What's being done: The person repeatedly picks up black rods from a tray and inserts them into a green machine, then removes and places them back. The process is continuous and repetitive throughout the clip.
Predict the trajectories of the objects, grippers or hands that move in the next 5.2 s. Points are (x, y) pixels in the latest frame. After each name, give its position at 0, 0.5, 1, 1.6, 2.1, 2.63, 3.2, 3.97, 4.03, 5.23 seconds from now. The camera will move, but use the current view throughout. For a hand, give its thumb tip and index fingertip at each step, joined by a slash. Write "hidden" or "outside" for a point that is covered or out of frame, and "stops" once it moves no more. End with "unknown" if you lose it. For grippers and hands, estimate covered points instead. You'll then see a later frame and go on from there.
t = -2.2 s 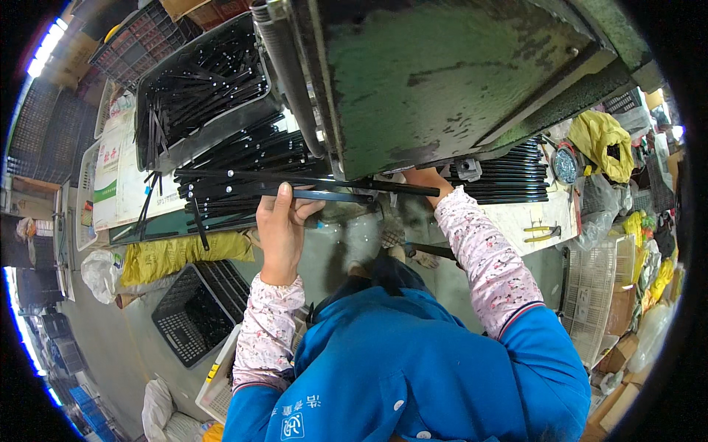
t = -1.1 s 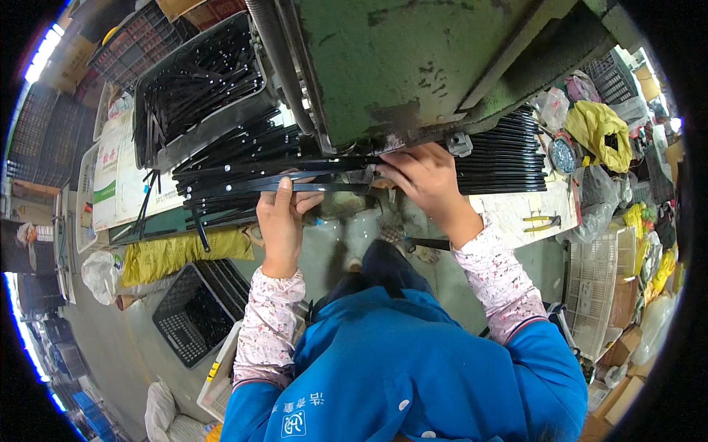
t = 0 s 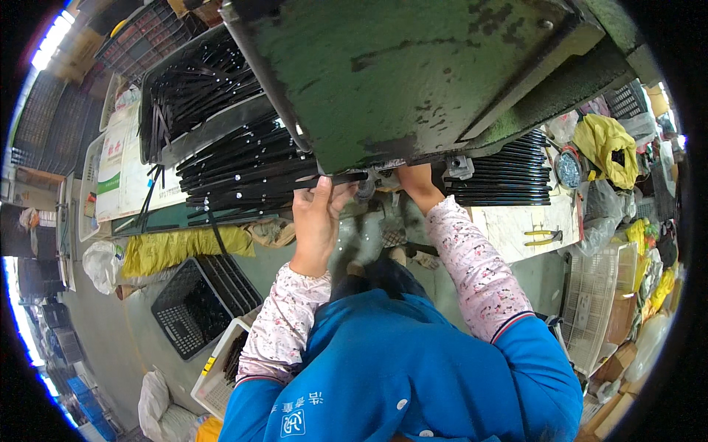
black riveted folding linkage: (304, 183) (299, 195) (304, 191) (306, 198) (311, 196) (284, 199) (282, 227) (272, 187) (274, 186) (306, 188)
left hand: (325, 175)/(327, 169) (324, 181)/(338, 179) (315, 181)/(330, 179) (380, 215)/(378, 209) (267, 210)/(280, 202) (312, 185)/(322, 182) (308, 199)/(307, 212) (258, 156)/(257, 148) (262, 152)/(260, 145) (316, 183)/(308, 173)
right hand: (393, 155)/(391, 146) (381, 172)/(382, 162) (367, 186)/(357, 171) (414, 180)/(412, 176) (422, 195)/(423, 190) (379, 181)/(380, 168) (393, 206)/(392, 198) (365, 217)/(364, 217) (366, 206)/(364, 204) (384, 187)/(385, 174)

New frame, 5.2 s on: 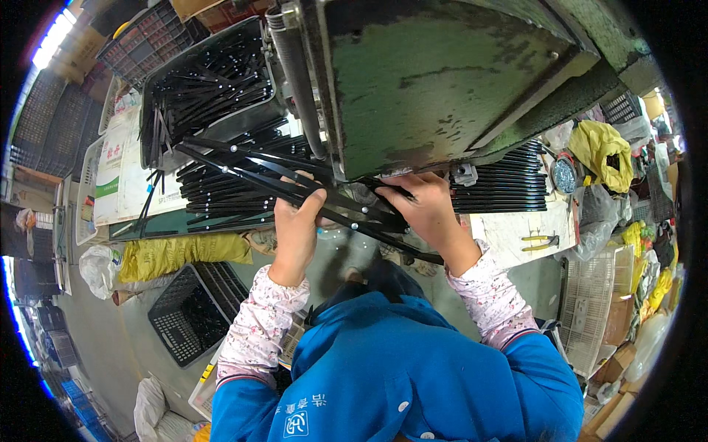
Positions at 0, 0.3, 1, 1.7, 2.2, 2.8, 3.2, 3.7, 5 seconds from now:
black riveted folding linkage: (310, 196) (320, 192) (266, 189) hidden hidden hidden hidden hidden hidden
black riveted folding linkage: hidden hidden hidden (244, 78) (245, 105) (367, 199) (358, 204) (360, 209) (366, 206)
long black metal tube: hidden hidden hidden hidden hidden hidden hidden (490, 173) (428, 204)
left hand: (320, 191)/(312, 181) (325, 182)/(325, 175) (259, 178)/(259, 183) (255, 92)/(254, 91) (242, 108)/(239, 92) (329, 162)/(331, 157) (322, 172)/(329, 180) (303, 195)/(286, 183) (392, 238)/(389, 241)
right hand: (386, 195)/(387, 182) (398, 174)/(394, 162) (402, 163)/(402, 152) (403, 167)/(401, 165) (411, 170)/(413, 161) (394, 178)/(397, 165) (367, 192)/(366, 173) (441, 174)/(436, 163) (382, 195)/(381, 181)

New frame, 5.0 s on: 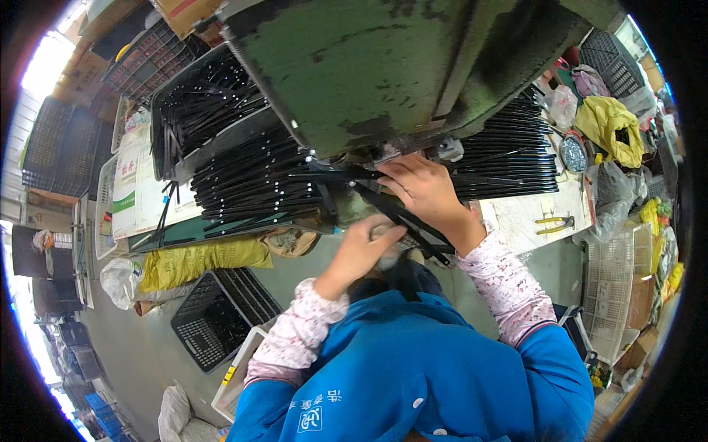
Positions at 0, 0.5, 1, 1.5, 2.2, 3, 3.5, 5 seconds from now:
black riveted folding linkage: (371, 197) (374, 192) (357, 194) (303, 190) (310, 191) (311, 193) (306, 181) (302, 196)
long black metal tube: (431, 190) (451, 195) (384, 187) (313, 180) (320, 182) (318, 179) (306, 174) (311, 206)
left hand: (399, 227)/(397, 231) (413, 205)/(424, 204) (391, 198)/(396, 205) (287, 181)/(299, 187) (293, 186)/(305, 192) (315, 191)/(324, 193) (335, 171)/(335, 171) (318, 198)/(319, 195)
right hand: (385, 185)/(383, 171) (379, 178)/(384, 167) (393, 186)/(392, 176) (402, 159)/(395, 144) (384, 170)/(383, 158) (417, 153)/(413, 141) (406, 169)/(406, 167) (402, 182)/(405, 166)

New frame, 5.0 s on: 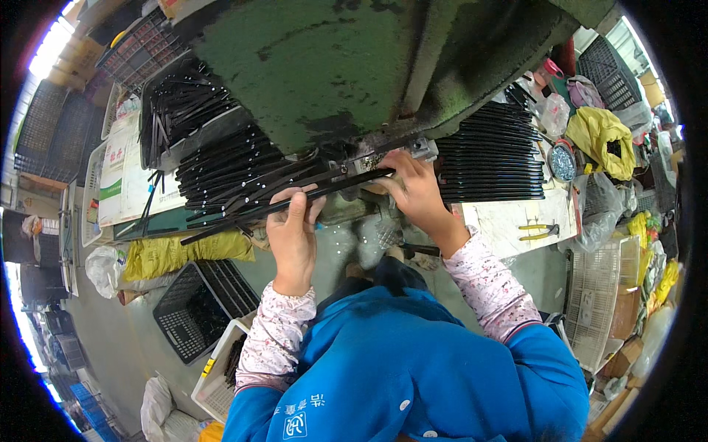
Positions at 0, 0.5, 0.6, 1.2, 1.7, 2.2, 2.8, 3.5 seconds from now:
black riveted folding linkage: (282, 191) (271, 195) (268, 201) (280, 236) (266, 184) (272, 184) (296, 187) (312, 181)
long black metal tube: (290, 201) (271, 201) (274, 207) (292, 235) (269, 200) (275, 199) (299, 198) (312, 186)
left hand: (297, 194)/(299, 190) (286, 176)/(300, 192) (302, 181)/(319, 206) (303, 222)/(311, 231) (249, 146)/(259, 141) (263, 147)/(270, 150) (306, 182)/(300, 172) (319, 166)/(321, 164)
right hand: (383, 181)/(387, 166) (367, 168)/(371, 154) (369, 170)/(371, 152) (386, 165)/(387, 153) (387, 159)/(388, 144) (389, 174)/(391, 152) (371, 183)/(372, 170) (404, 155)/(398, 141)

